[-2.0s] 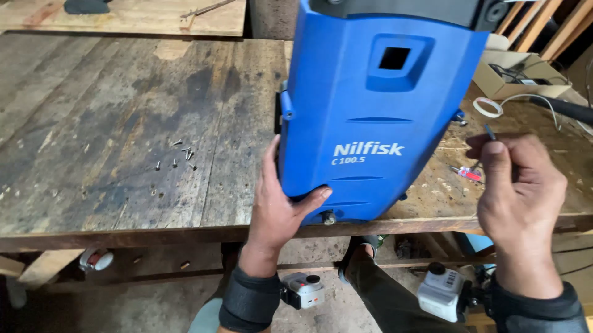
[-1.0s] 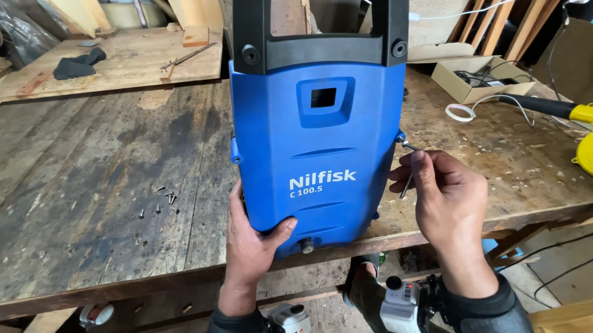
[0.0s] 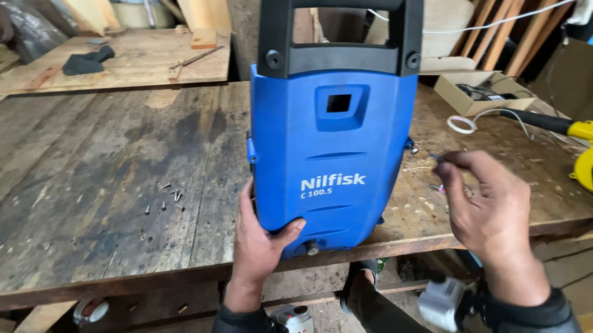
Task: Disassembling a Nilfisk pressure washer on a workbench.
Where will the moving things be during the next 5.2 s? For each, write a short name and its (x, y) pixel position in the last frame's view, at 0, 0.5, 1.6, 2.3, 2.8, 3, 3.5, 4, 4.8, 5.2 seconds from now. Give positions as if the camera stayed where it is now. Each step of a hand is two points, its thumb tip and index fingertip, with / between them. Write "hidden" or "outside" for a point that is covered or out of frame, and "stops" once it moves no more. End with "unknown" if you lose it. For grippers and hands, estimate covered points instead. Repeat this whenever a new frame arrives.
blue Nilfisk front cover: (332, 159) (332, 160) (337, 153) (337, 153) (282, 153) (291, 157) (327, 173) (316, 166) (320, 166) (321, 171)
black plastic handle piece: (341, 42) (342, 42) (349, 41) (349, 41) (267, 49) (276, 52) (306, 59) (305, 62) (318, 70) (319, 62)
metal hex key: (438, 160) (442, 171) hidden hidden hidden hidden hidden hidden hidden hidden
small metal screw: (414, 150) (411, 146) hidden hidden hidden hidden hidden (100, 238) stops
left hand: (305, 218)/(257, 175) (305, 221)/(256, 177) (243, 250)/(230, 222) (231, 232)/(221, 215) (229, 193)/(227, 179) unknown
right hand: (443, 163)/(444, 161) (414, 155)/(416, 163) (225, 266)/(237, 253) (259, 256)/(249, 249) unknown

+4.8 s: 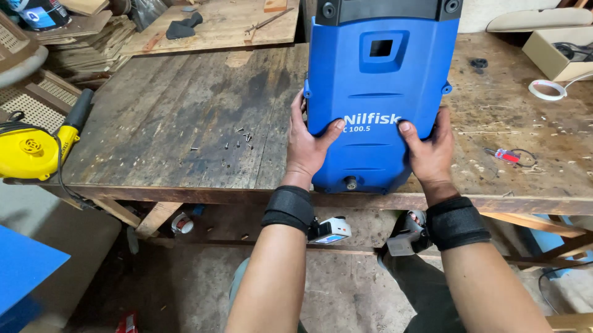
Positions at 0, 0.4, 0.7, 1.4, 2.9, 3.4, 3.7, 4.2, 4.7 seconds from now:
blue Nilfisk front cover: (375, 102) (376, 106) (377, 113) (369, 114) (386, 114) (393, 97) (371, 100) (370, 101) (392, 116)
black pressure washer body with motor: hidden hidden hidden hidden (339, 127) (337, 123) (316, 113) (323, 119) (343, 120)
black plastic handle piece: (387, 9) outside outside (384, 0) outside outside outside (245, 113) (227, 149)
metal hex key: hidden hidden hidden hidden hidden hidden hidden (415, 55) (400, 51)
left hand: (345, 122)/(303, 88) (346, 125)/(304, 90) (345, 130)/(305, 94) (340, 67)/(313, 16) (366, 37)/(363, 8) (361, 35)/(364, 5) (334, 51)/outside (226, 121)/(219, 111) (269, 110)/(250, 89)
right hand: (402, 122)/(420, 108) (402, 126)/(419, 113) (403, 134)/(419, 123) (400, 74)/(441, 45) (371, 50)/(385, 21) outside (442, 83)/(417, 54) (387, 52)/(389, 45) (380, 40)/(396, 37)

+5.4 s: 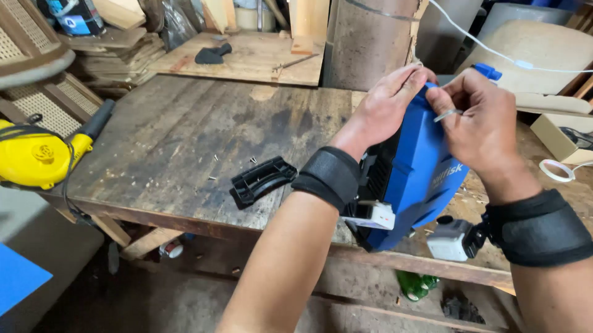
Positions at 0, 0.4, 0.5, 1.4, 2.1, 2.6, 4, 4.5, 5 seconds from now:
blue Nilfisk front cover: (431, 166) (413, 162) (418, 159) (439, 165) (422, 149) (411, 154) (387, 132) (377, 125) (373, 128)
black pressure washer body with motor: (378, 176) (371, 172) (371, 173) (378, 164) (370, 144) (373, 205) (343, 184) (339, 170) (351, 169)
metal hex key: (447, 115) (438, 112) (444, 118) (413, 262) (481, 209) (467, 184) (384, 114) hidden hidden
left hand: (425, 73)/(433, 82) (403, 89)/(410, 78) (399, 102)/(402, 83) (385, 249)/(357, 215) (369, 181)/(351, 157) (370, 155)/(359, 141) (319, 150)/(325, 170) (337, 144)/(315, 140) (344, 145)/(319, 143)
right hand: (431, 94)/(445, 101) (427, 93)/(439, 103) (439, 102)/(451, 107) (405, 244)/(405, 237) (455, 187)/(451, 188) (443, 167)/(433, 165) (378, 118)/(361, 116) (336, 130)/(324, 127) (335, 139)/(328, 137)

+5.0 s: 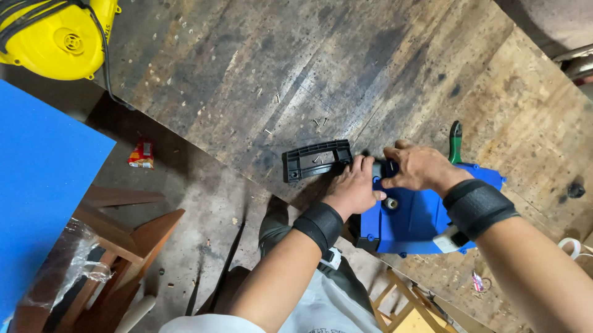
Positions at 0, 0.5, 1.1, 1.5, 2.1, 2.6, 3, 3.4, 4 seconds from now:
blue Nilfisk front cover: (424, 211) (424, 209) (420, 216) (417, 214) (419, 235) (427, 244) (436, 251) (435, 254) (460, 249)
black pressure washer body with motor: (359, 233) (359, 230) (355, 229) (355, 219) (380, 193) (426, 213) (431, 218) (433, 222) (448, 218)
metal hex key: hidden hidden hidden hidden (413, 187) (420, 220) (425, 245) (431, 271) hidden
left hand: (383, 195)/(371, 157) (386, 194)/(372, 159) (379, 190)/(374, 156) (368, 183)/(358, 165) (386, 204)/(375, 178) (380, 235)/(378, 214) (381, 240)/(379, 221) (382, 241)/(380, 218) (358, 194)/(351, 192)
right hand: (382, 185)/(387, 154) (386, 182)/(389, 154) (391, 177)/(396, 158) (392, 171)/(399, 157) (401, 192)/(406, 185) (442, 254)/(461, 243) (432, 265)/(455, 251) (451, 275)/(450, 270) (407, 226)/(412, 218)

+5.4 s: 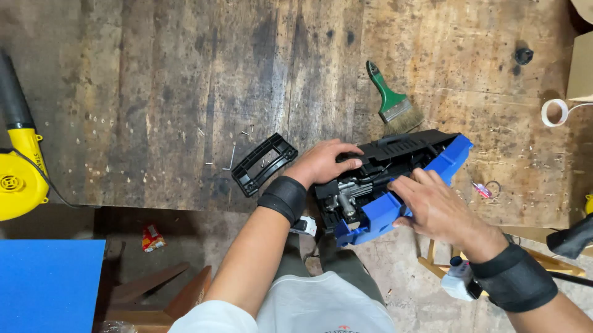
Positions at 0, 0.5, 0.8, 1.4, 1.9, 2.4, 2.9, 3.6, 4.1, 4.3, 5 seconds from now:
blue Nilfisk front cover: (398, 203) (398, 208) (402, 207) (414, 199) (426, 203) (438, 204) (398, 183) (381, 147) (407, 136) (424, 127) (385, 252)
black pressure washer body with motor: (380, 166) (381, 172) (393, 170) (441, 158) (461, 164) (476, 165) (410, 139) (328, 108) (407, 193) stops
left hand: (358, 166)/(359, 155) (363, 170)/(361, 160) (362, 170)/(362, 158) (413, 160)/(405, 146) (410, 152)/(406, 149) (425, 173)/(415, 156) (324, 206)/(290, 188) (322, 167)/(295, 165) (339, 137)/(312, 151) (329, 136)/(304, 148) (131, 257)/(209, 200)
right hand: (396, 227)/(388, 189) (391, 231)/(385, 191) (420, 214)/(427, 173) (458, 198)/(461, 151) (465, 203)/(466, 166) (469, 206)/(473, 170) (457, 192)/(467, 154) (446, 175)/(447, 165) (469, 154)/(456, 162) (503, 155)/(490, 156) (497, 254)/(507, 250)

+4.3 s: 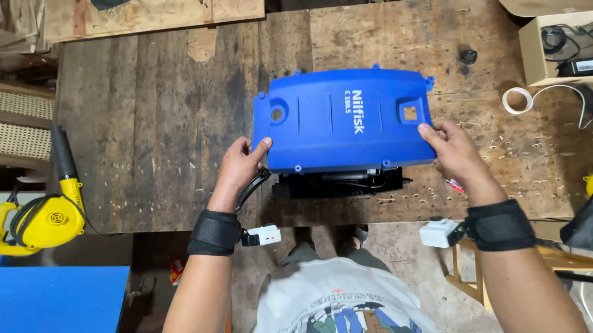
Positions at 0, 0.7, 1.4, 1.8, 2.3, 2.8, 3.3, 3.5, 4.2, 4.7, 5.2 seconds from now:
blue Nilfisk front cover: (345, 120) (286, 203) (182, 189) (146, 221) (133, 245) (154, 267) (177, 292) (182, 297) (181, 258) (182, 198) (211, 182)
black pressure washer body with motor: (341, 182) (341, 182) (341, 182) (341, 182) (341, 182) (345, 175) (342, 180) (345, 182) (353, 186) (339, 192) (329, 194)
left hand: (269, 142)/(257, 155) (118, 220)/(168, 187) (107, 222)/(100, 219) (78, 274)/(65, 272) (67, 300)/(54, 298) unknown
right hand: (422, 128)/(421, 133) (388, 197)/(392, 191) (430, 188)/(438, 178) (428, 191)/(432, 182) (422, 193)/(424, 186) (402, 176)/(406, 169) (402, 170)/(403, 166) (405, 171)/(405, 168) (326, 174)/(317, 155) (343, 166)/(337, 156) (369, 193)/(364, 180)

